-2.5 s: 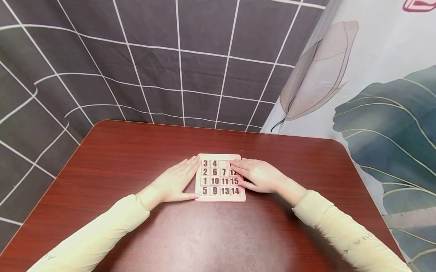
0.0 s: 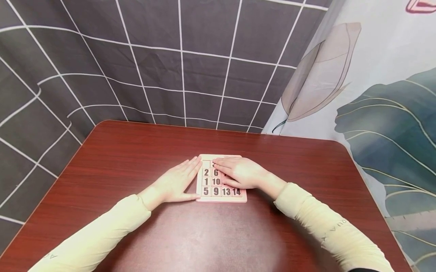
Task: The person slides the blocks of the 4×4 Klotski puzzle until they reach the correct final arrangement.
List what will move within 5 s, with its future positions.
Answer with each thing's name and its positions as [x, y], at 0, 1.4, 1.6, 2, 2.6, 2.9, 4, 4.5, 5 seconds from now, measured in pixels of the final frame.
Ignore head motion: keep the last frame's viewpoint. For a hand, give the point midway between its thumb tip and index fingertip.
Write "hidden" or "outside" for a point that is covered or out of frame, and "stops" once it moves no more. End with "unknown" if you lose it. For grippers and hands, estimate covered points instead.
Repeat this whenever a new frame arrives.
number 1 tile: [206, 181] [206, 181] [206, 181] [207, 181] [207, 173] stops
number 5 tile: [206, 191] [206, 191] [206, 191] [206, 191] [206, 191] [206, 191] [206, 182] stops
number 9 tile: [216, 191] [216, 191] [216, 191] [216, 191] [216, 191] [216, 191] [215, 192] [212, 192] [206, 191]
right hand: [220, 173] [212, 176] [213, 183] [212, 192] [212, 189] [214, 201] [221, 199] [219, 204] [217, 204]

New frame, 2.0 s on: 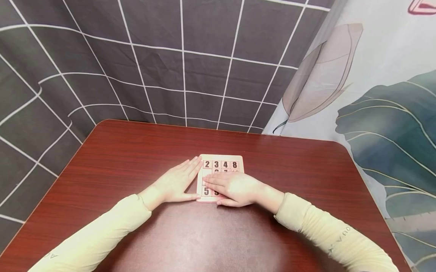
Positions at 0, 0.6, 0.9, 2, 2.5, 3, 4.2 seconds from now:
number 1 tile: [207, 181] [207, 173] stops
number 5 tile: [206, 191] [206, 191] [207, 191] [207, 182] stops
number 9 tile: [216, 193] [216, 193] [216, 193] [216, 192] [212, 192] [207, 191] [206, 191]
right hand: [213, 193] [213, 189] [215, 201] [222, 199] [220, 204] [218, 204] [229, 204]

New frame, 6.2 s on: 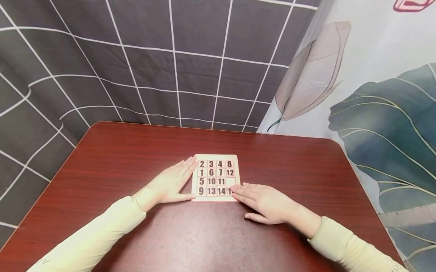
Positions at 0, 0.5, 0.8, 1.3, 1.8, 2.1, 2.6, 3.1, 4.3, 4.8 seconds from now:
number 12 tile: [230, 172] [230, 172] [230, 174] [231, 182] [231, 181] [231, 181] [231, 181] hidden hidden hidden
number 8 tile: [230, 164] [230, 164] [230, 164] [230, 164] [229, 164] [230, 168] [230, 173] stops
number 3 tile: [211, 164] [211, 164] [211, 164] [211, 164] [211, 164] [211, 164] [211, 164] [211, 164] [211, 164] [220, 163]
right hand: [241, 205] [237, 186] [237, 187] [238, 192] [237, 175] [236, 180] [234, 179] [227, 174] [217, 174] [225, 173]

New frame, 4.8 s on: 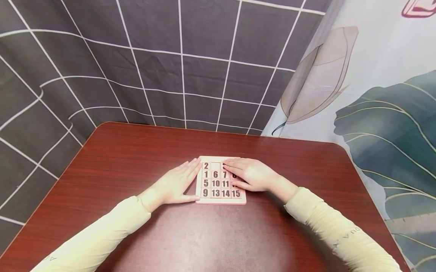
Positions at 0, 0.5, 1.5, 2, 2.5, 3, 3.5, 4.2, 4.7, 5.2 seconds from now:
number 2 tile: [206, 165] [206, 166] [215, 165] stops
number 1 tile: [206, 175] [206, 175] [207, 174] [206, 167] stops
number 5 tile: [206, 184] [206, 184] [206, 184] [206, 184] [206, 182] [206, 174] stops
number 9 tile: [205, 193] [205, 193] [205, 193] [205, 193] [205, 193] [205, 193] [205, 192] [206, 183] stops
right hand: [229, 175] [212, 176] [213, 185] [213, 176] [212, 192] [212, 184] [212, 199] [213, 191] [224, 203] [216, 204]

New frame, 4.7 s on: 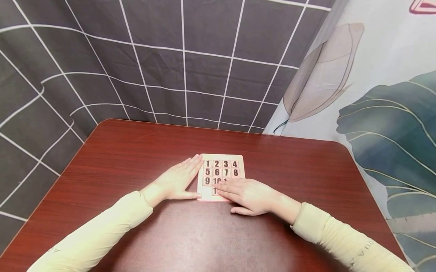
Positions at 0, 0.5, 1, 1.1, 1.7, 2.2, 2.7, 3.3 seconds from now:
number 13 tile: [217, 191] [208, 191] stops
right hand: [226, 201] [218, 202] [225, 203] [230, 202] [233, 204] [230, 205] [250, 207] unknown

